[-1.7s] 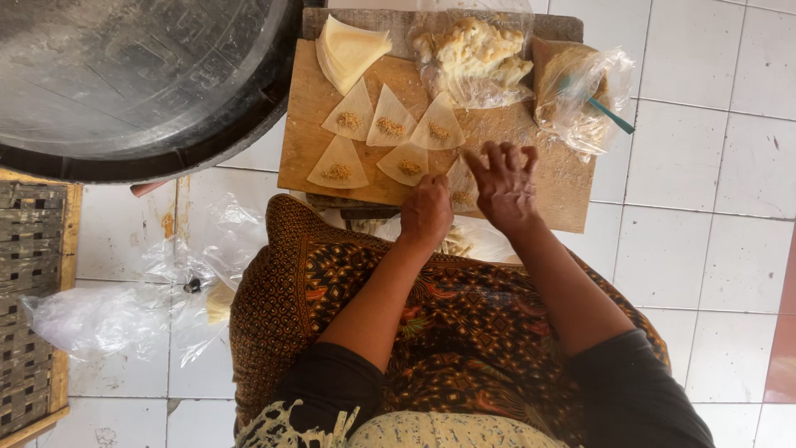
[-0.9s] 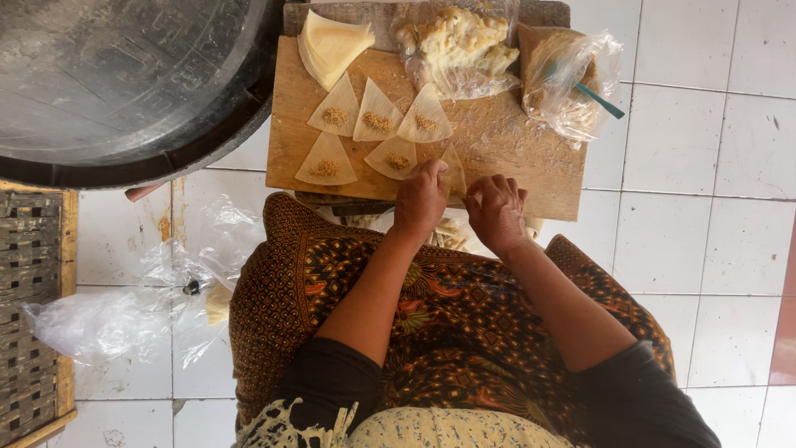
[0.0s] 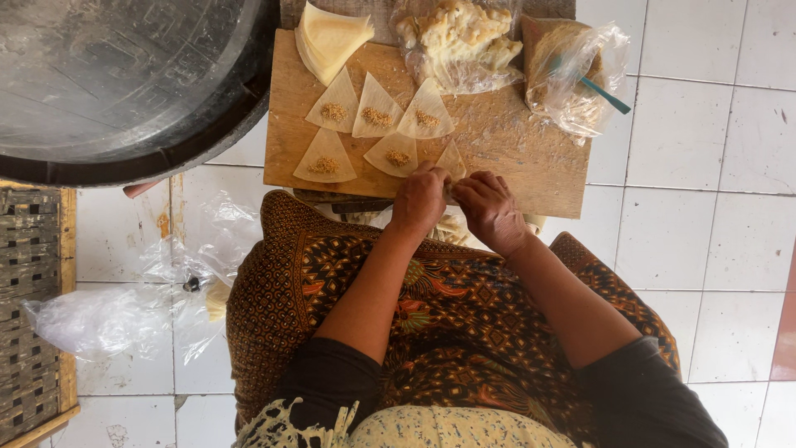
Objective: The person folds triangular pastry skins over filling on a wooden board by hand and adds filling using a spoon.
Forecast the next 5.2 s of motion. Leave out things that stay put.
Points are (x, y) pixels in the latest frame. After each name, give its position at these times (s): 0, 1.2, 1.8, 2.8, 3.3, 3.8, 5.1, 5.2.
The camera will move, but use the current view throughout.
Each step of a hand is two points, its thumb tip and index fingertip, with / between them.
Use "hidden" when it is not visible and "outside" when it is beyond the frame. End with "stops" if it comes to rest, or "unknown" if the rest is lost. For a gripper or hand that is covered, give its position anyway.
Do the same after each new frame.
triangular pastry skin with filling: (450, 174) (451, 173) (453, 174) (454, 164) (448, 147) (449, 178) hidden hidden
triangular pastry skin with filling: (394, 156) (394, 156) (394, 156) (394, 156) (394, 156) (394, 156) (433, 175) (432, 175)
left hand: (439, 187)/(444, 181) (437, 181)/(442, 176) (440, 182)/(445, 182) (442, 179)/(438, 157) (426, 171)/(435, 142) (374, 155)/(369, 146) (424, 183)/(424, 179) (426, 179)/(426, 173)
right hand: (457, 193)/(453, 188) (465, 194)/(460, 182) (459, 178)/(458, 182) (457, 176)/(467, 138) (464, 164)/(461, 138) (460, 184)/(465, 188) (452, 192)/(452, 191) (450, 187)/(446, 185)

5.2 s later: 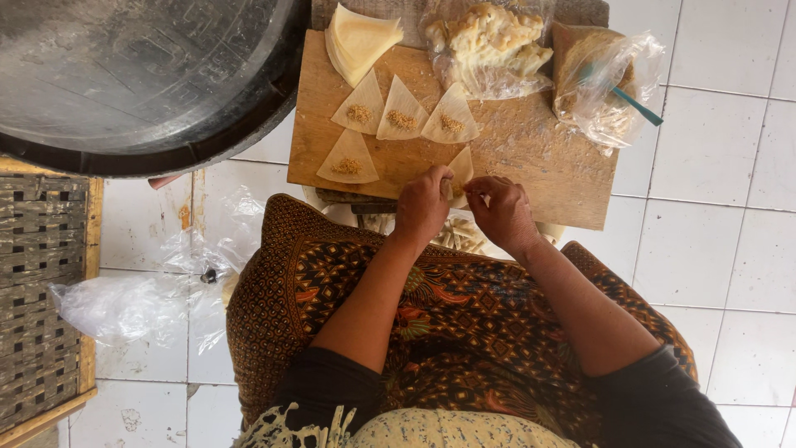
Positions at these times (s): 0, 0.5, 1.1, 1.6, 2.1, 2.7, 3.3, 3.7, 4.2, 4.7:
left hand: (448, 181)/(447, 175) (445, 189)/(448, 170) (451, 203)/(451, 192) (442, 190)/(444, 191) (441, 194)/(450, 193) (458, 196)/(456, 193) (459, 201)/(455, 197) (458, 198)/(458, 194) (457, 195)/(455, 194) (455, 178)/(454, 188)
right hand: (471, 190)/(467, 188) (463, 207)/(460, 198) (468, 193)/(471, 193) (467, 203)/(468, 194) (465, 192)/(471, 195) (503, 134)/(494, 121) (510, 107)/(482, 96) (498, 188)/(465, 168) (491, 181)/(462, 158) (503, 195)/(477, 181)

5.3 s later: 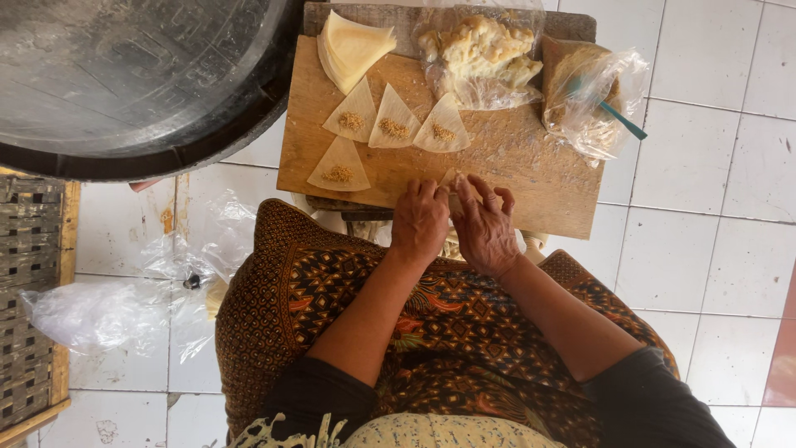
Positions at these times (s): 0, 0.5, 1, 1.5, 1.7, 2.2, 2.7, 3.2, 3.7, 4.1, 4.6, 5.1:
triangular pastry skin with filling: (450, 187) (448, 176) (441, 162) hidden hidden hidden hidden hidden hidden hidden hidden hidden
triangular pastry skin with filling: (443, 128) (443, 128) (443, 128) (443, 128) (443, 128) (445, 129) (458, 144) (466, 181) (467, 182) (468, 180) stops
left hand: (441, 204)/(440, 187) (437, 201)/(439, 178) (425, 173)/(424, 162) (421, 150)/(411, 141) (423, 143)/(411, 141) (424, 147)/(420, 132) (428, 146)/(421, 141) (437, 175)/(433, 165) (439, 177)/(432, 166) (443, 178)/(434, 172) (453, 173)/(451, 171) (455, 173)/(458, 159)
right hand: (458, 213)/(460, 176) (451, 198)/(462, 155) (457, 178)/(459, 144) (482, 181)/(478, 180) (472, 144)/(476, 132) (467, 145)/(471, 131) (478, 161)/(484, 148) (483, 197)/(495, 173) (501, 191)/(490, 156) (503, 173)/(484, 144) (485, 205)/(490, 196) (477, 195)/(484, 191)

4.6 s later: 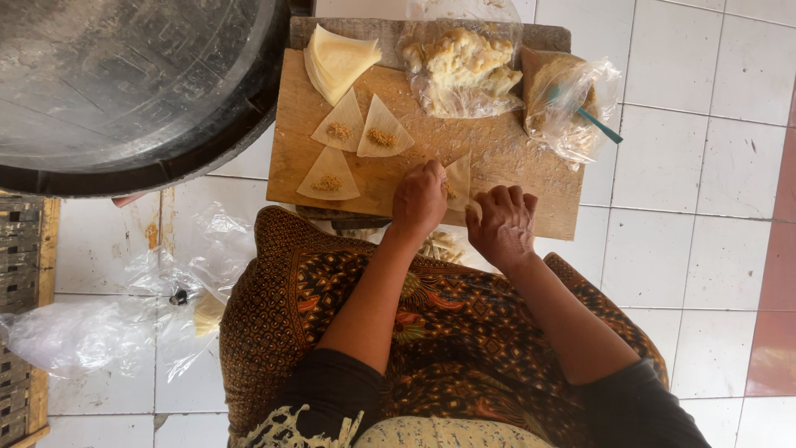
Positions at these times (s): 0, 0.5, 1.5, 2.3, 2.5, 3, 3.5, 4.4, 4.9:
triangular pastry skin with filling: (456, 187) (456, 182) (456, 177) (457, 176) (458, 178) (452, 192) (452, 192) (449, 172) (454, 168)
left hand: (439, 181)/(438, 179) (441, 180)/(444, 166) (437, 185)/(447, 186) (436, 186)/(440, 180) (438, 177)/(440, 179) (426, 195)/(436, 204) (430, 194)/(438, 199) (440, 202)/(441, 171) (414, 163)/(417, 149)
right hand: (472, 210)/(476, 201) (464, 201)/(470, 197) (456, 197)/(456, 197) (455, 200)/(457, 192) (454, 195)/(458, 191) (450, 200)/(454, 201) (459, 200)/(463, 197) (451, 199)/(456, 165) (454, 173)/(463, 164)

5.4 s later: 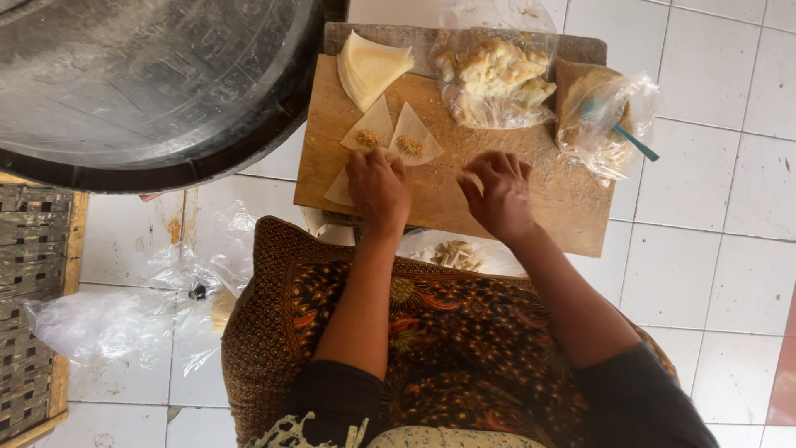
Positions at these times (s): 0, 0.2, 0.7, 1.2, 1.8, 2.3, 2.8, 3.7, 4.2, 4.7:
triangular pastry skin with filling: (412, 141) (411, 140) (408, 140) (426, 152) (445, 165) (448, 163) (447, 158) (446, 158) (446, 156) (446, 183)
left hand: (394, 159)/(383, 154) (391, 160)/(382, 156) (393, 156)/(388, 150) (398, 159)/(389, 152) (423, 168)/(415, 161) (437, 163)/(439, 158) (435, 171)/(431, 157) (438, 184)/(440, 171) (431, 173)/(436, 166) (423, 192)/(425, 191)
right hand: (456, 177)/(464, 170) (434, 159)/(444, 144) (436, 153)/(439, 153) (453, 163)/(455, 164) (463, 184)/(466, 183) (465, 180)/(468, 177) (464, 179)/(458, 174) (454, 173)/(458, 168) (453, 176)/(450, 168) (447, 195)/(451, 193)

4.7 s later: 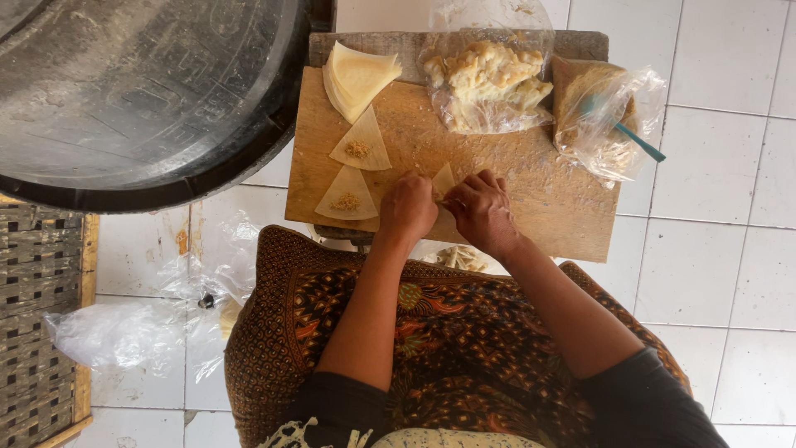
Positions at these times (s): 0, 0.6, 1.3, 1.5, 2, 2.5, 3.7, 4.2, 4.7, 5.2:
triangular pastry skin with filling: (443, 189) (449, 188) (449, 184) (449, 183) (451, 181) (451, 186) (452, 186) (450, 185) (448, 172) hidden
left hand: (422, 197)/(425, 196) (439, 198)/(437, 194) (445, 205)/(444, 198) (446, 206)/(443, 194) (450, 207)/(446, 193) (449, 209)/(444, 193) (442, 193)/(441, 193) (438, 205)/(434, 173) (433, 196)/(433, 167) (369, 168)/(369, 161)
right hand: (446, 200)/(450, 198) (463, 199)/(458, 200) (504, 131)/(476, 98) (512, 137)/(486, 131) (498, 173)/(470, 152) (490, 181)/(460, 172) (475, 224)/(459, 195) (460, 208)/(463, 170) (462, 193)/(460, 156) (455, 195)/(459, 172)

